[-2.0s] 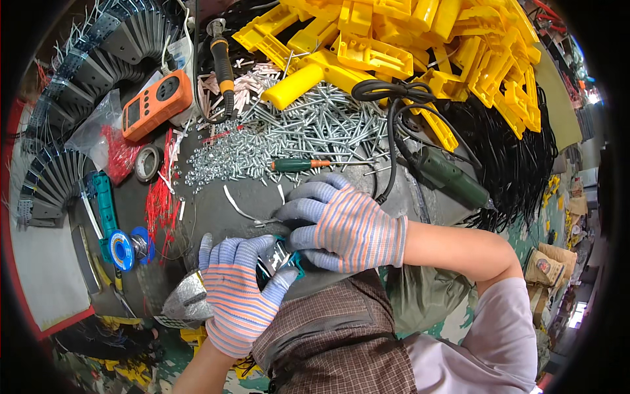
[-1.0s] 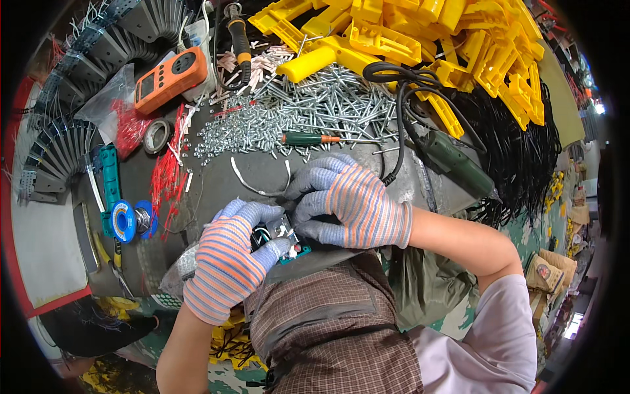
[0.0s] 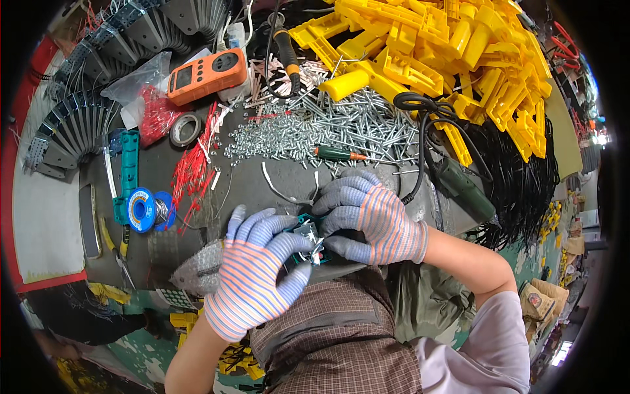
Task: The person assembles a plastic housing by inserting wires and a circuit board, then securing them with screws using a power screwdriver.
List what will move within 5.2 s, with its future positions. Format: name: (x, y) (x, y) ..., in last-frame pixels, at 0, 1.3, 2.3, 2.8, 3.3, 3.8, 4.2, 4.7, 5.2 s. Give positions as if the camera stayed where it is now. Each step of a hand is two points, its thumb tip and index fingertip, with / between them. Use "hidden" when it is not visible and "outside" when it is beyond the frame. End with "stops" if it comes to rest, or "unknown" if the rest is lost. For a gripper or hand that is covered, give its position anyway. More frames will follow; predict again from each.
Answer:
bundled black power cord: (426, 106) (427, 107) (423, 110) (423, 112) (424, 113) (422, 116) stops
left hand: (304, 269)/(302, 242) (315, 266)/(303, 256) (308, 282)/(301, 266) (304, 270)/(302, 260) (303, 267)/(302, 253) (305, 271)/(303, 251) (308, 268)/(305, 253) stops
right hand: (333, 249)/(329, 231) (351, 280)/(345, 269) (338, 282)/(333, 263) (337, 269)/(339, 259) (333, 271)/(335, 254) (327, 269)/(326, 254) (338, 266)/(336, 256) (336, 274)/(332, 264) (342, 269)/(342, 257)

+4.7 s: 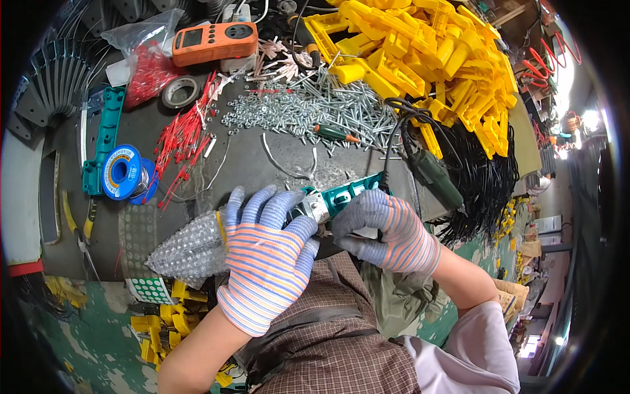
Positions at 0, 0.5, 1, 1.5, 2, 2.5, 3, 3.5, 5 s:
teal tool body with bubble-wrapped metal blade: (310, 208) (311, 208) (311, 208) (312, 210) (311, 214) (316, 203) (311, 204) (316, 202) (333, 203)
bundled black power cord: (407, 110) (406, 111) (405, 113) (410, 113) (405, 113) (402, 115) (406, 117) (406, 116) (401, 123)
left hand: (309, 246)/(307, 227) (310, 246)/(307, 232) (309, 254)/(306, 232) (309, 254)/(305, 238) (306, 254)/(313, 230) (322, 238)/(327, 225) (313, 237)/(317, 227) (315, 232)/(326, 214) (320, 211)/(321, 201)
right hand: (341, 246)/(338, 235) (346, 241)/(347, 227) (337, 244)/(336, 234) (326, 257)/(326, 235) (364, 225)/(362, 209) (383, 176)/(376, 157) (378, 185)/(370, 166) (390, 194)/(389, 182) (381, 199)/(389, 188)

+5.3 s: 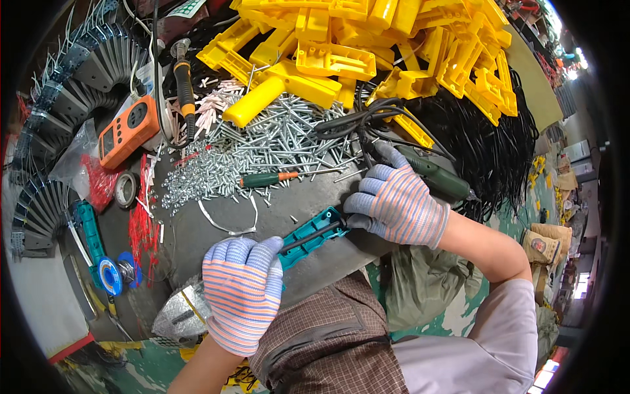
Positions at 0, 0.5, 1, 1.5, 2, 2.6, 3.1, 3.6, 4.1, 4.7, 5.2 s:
teal tool body with bubble-wrapped metal blade: (287, 253) (290, 255) (291, 255) (297, 255) (259, 270) (262, 269) (268, 269) (216, 293) (218, 290) (263, 265) (262, 266)
teal plastic housing cover: (91, 239) (91, 239) (91, 239) (91, 239) (91, 239) (91, 239) (91, 239) (91, 239) (89, 250) (429, 202) (387, 218)
left hand: (273, 263)/(274, 252) (277, 266)/(277, 255) (279, 264)/(278, 256) (282, 269)/(280, 255) (271, 302)/(277, 284) (276, 304)/(279, 289) (275, 292)/(269, 271) (294, 281)/(287, 257) (295, 280)/(290, 262) (273, 290)/(272, 272) (273, 294)/(271, 273)
right hand: (353, 225)/(359, 209) (360, 228)/(358, 213) (362, 228)/(359, 216) (314, 244)/(306, 223) (309, 257)/(282, 248) (309, 260)/(276, 261) (307, 252)/(274, 255) (189, 245)/(166, 238) (86, 227)/(80, 225) (370, 220)/(368, 203) (325, 228)/(328, 183)

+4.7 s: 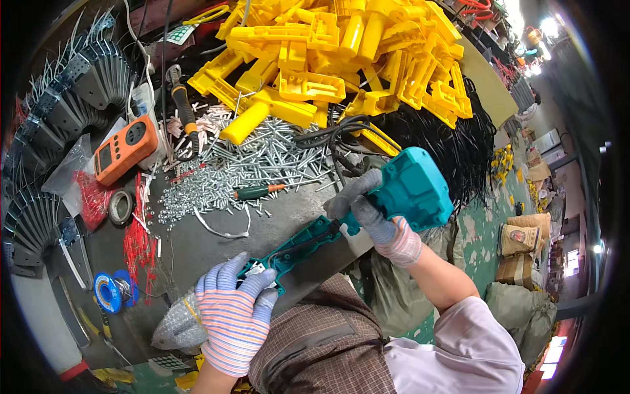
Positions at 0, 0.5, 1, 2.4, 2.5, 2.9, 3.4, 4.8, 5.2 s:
teal tool body with bubble-wrapped metal blade: (258, 272) (257, 272) (252, 284) (235, 293) (234, 294) (236, 293) (235, 292) (245, 299) (245, 293)
teal plastic housing cover: (399, 194) (364, 216) (292, 268) (292, 264) (291, 264) (292, 263) (286, 262) (277, 260) (272, 262)
left hand: (269, 295)/(268, 276) (270, 298)/(267, 278) (251, 295)/(255, 273) (317, 334)/(297, 311) (316, 334)/(295, 311) (316, 320)/(300, 306) (301, 326)/(291, 317) (277, 298)/(242, 244) (280, 300)/(234, 248)
right hand: (352, 215)/(348, 201) (312, 231)/(310, 192) (311, 275)/(292, 240) (304, 271)/(288, 241) (304, 272)/(288, 241) (305, 272)/(289, 241) (298, 270)/(286, 240) (301, 261)/(296, 230) (260, 218)/(248, 173)

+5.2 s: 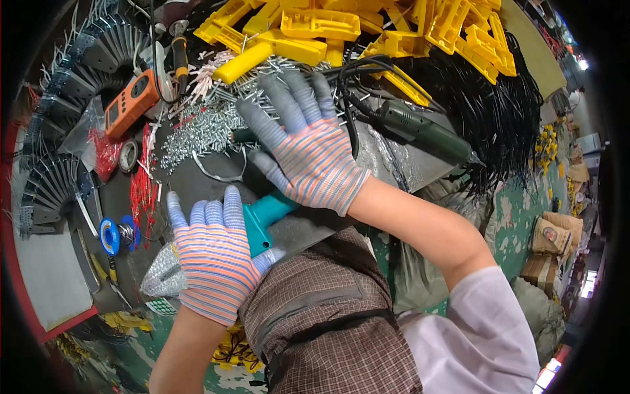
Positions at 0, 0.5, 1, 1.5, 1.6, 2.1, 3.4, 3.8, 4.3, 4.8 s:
teal tool body with bubble-wrapped metal blade: (236, 241) (151, 284) (226, 250) (217, 244) stops
teal plastic housing cover: (268, 211) (308, 176) (268, 256) (283, 215) stops
curved white wire: (219, 178) (219, 178) (219, 178) (219, 178) (237, 181) (166, 188) (189, 183) stops
left hand: (275, 254)/(230, 193) (216, 236)/(220, 222) (249, 244)/(234, 220) (239, 214)/(228, 190) (244, 196)/(236, 179) (172, 193)/(163, 182) (177, 199)/(174, 190) (185, 218)/(174, 207) (241, 217)/(242, 211) (224, 206)/(223, 187)
right hand: (251, 160)/(235, 111) (160, 229)/(130, 144) (238, 227)/(232, 206) (279, 165)/(285, 157) (272, 165)/(278, 157) (286, 156)/(290, 146) (279, 258)/(278, 250) (268, 276)/(255, 263) (267, 269)/(251, 251) (269, 158)/(269, 151)

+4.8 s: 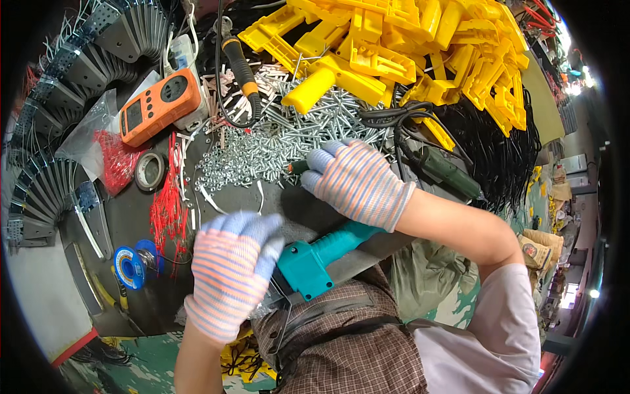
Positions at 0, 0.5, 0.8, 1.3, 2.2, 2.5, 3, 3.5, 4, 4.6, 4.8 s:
teal tool body with bubble-wrapped metal blade: (276, 284) (276, 284) (276, 284) (269, 273) (283, 266) (278, 269) (273, 275) (369, 278) stops
teal plastic housing cover: (328, 249) (328, 249) (328, 249) (375, 235) (365, 224) (375, 222) (372, 224) (399, 226) stops
long silver screw: hidden hidden hidden hidden hidden hidden hidden (418, 181) (400, 203) (383, 201) (350, 195)
long silver screw: hidden hidden (389, 168) (389, 168) (389, 168) (389, 168) (389, 168) (389, 168) (389, 168) (363, 181) (311, 180)
left hand: (279, 241)/(277, 221) (263, 200)/(267, 186) (338, 228)/(342, 217) (365, 232)/(384, 208) (352, 250)/(357, 205) (361, 249)/(367, 201) (360, 249)/(365, 205) (363, 231)/(360, 204) (330, 191)/(329, 179) (305, 201)/(310, 188) (258, 202)/(259, 188)
right hand: (319, 191)/(318, 184) (348, 193)/(344, 173) (399, 232)/(398, 217) (380, 241)/(383, 226) (402, 189)/(407, 177) (393, 169)/(396, 166) (388, 165)/(391, 157) (424, 190)/(420, 188) (415, 207)/(406, 200) (400, 212)/(398, 201) (364, 207)/(363, 194)

